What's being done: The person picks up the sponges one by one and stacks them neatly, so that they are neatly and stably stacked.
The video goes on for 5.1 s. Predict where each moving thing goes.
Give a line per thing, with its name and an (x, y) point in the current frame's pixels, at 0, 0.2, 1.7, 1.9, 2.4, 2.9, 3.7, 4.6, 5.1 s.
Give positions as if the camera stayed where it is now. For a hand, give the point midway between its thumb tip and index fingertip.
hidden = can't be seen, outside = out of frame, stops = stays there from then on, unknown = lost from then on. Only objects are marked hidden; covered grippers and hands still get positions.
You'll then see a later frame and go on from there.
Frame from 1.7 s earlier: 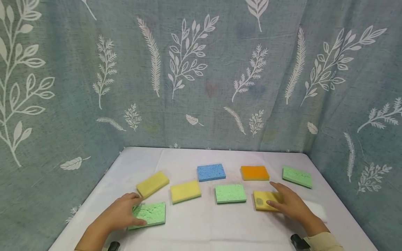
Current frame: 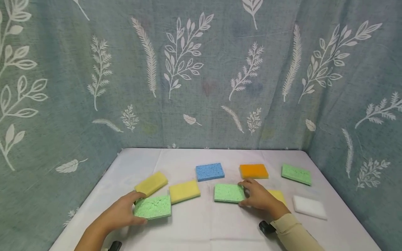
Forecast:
green sponge: (153, 208) (159, 203) (196, 195) (199, 195) (207, 196) (213, 198) (220, 199) (221, 202) (222, 203)
green sponge: (229, 193) (229, 193) (222, 205) (222, 205) (222, 209) (222, 211) (220, 214) stops
left hand: (142, 206) (147, 202) (183, 196) (186, 195) (195, 196) (201, 197) (207, 198) (208, 202) (206, 203)
right hand: (230, 193) (230, 193) (223, 204) (222, 205) (221, 205) (222, 205) (224, 202) stops

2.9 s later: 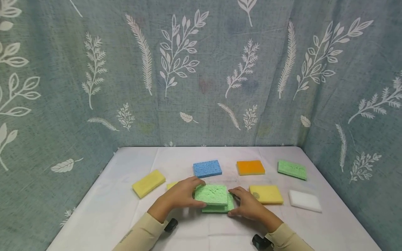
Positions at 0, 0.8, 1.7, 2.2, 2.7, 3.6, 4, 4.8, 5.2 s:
green sponge: (211, 195) (218, 195) (219, 197) (221, 198) (222, 199) (222, 204) stops
yellow sponge: (172, 186) (172, 186) (172, 186) (172, 186) (172, 186) (172, 186) (186, 189) (191, 188) (194, 184)
left hand: (199, 194) (205, 195) (205, 199) (204, 200) (203, 200) (169, 189) (169, 191) (173, 188) (176, 185)

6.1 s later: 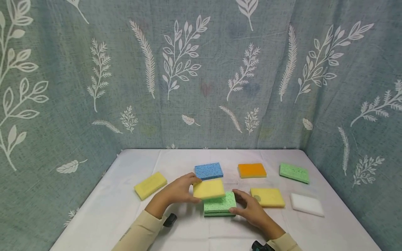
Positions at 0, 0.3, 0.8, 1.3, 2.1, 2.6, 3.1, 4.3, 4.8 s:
yellow sponge: (209, 189) (213, 191) (218, 193) (220, 196) stops
left hand: (195, 191) (199, 193) (204, 195) (205, 198) (206, 199) (206, 199) (199, 195) (162, 183) (150, 182)

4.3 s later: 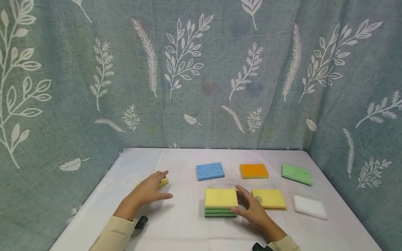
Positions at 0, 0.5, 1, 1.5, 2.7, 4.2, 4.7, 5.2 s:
yellow sponge: (161, 183) (161, 183) (161, 183) (153, 184) (160, 177) (192, 181) (201, 183) (210, 188)
left hand: (164, 183) (152, 181) (145, 183) (141, 186) (149, 181) (180, 184) (189, 186) (197, 190)

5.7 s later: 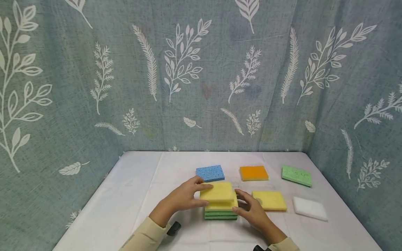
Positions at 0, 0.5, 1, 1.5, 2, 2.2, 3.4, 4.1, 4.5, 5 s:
left hand: (204, 195) (207, 196) (208, 198) (208, 199) (208, 200) (207, 199) (195, 185) (196, 171) (197, 173) (197, 175)

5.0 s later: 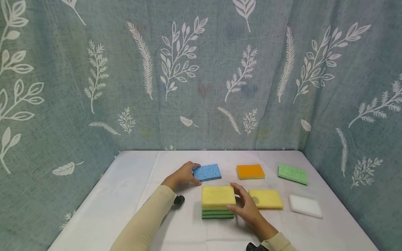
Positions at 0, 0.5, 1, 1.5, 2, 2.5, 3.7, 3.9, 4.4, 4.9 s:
blue sponge: (207, 173) (207, 172) (205, 172) (209, 170) (213, 171) (214, 178) (218, 190) stops
left hand: (194, 174) (193, 173) (192, 173) (194, 171) (197, 174) (199, 180) (202, 191) stops

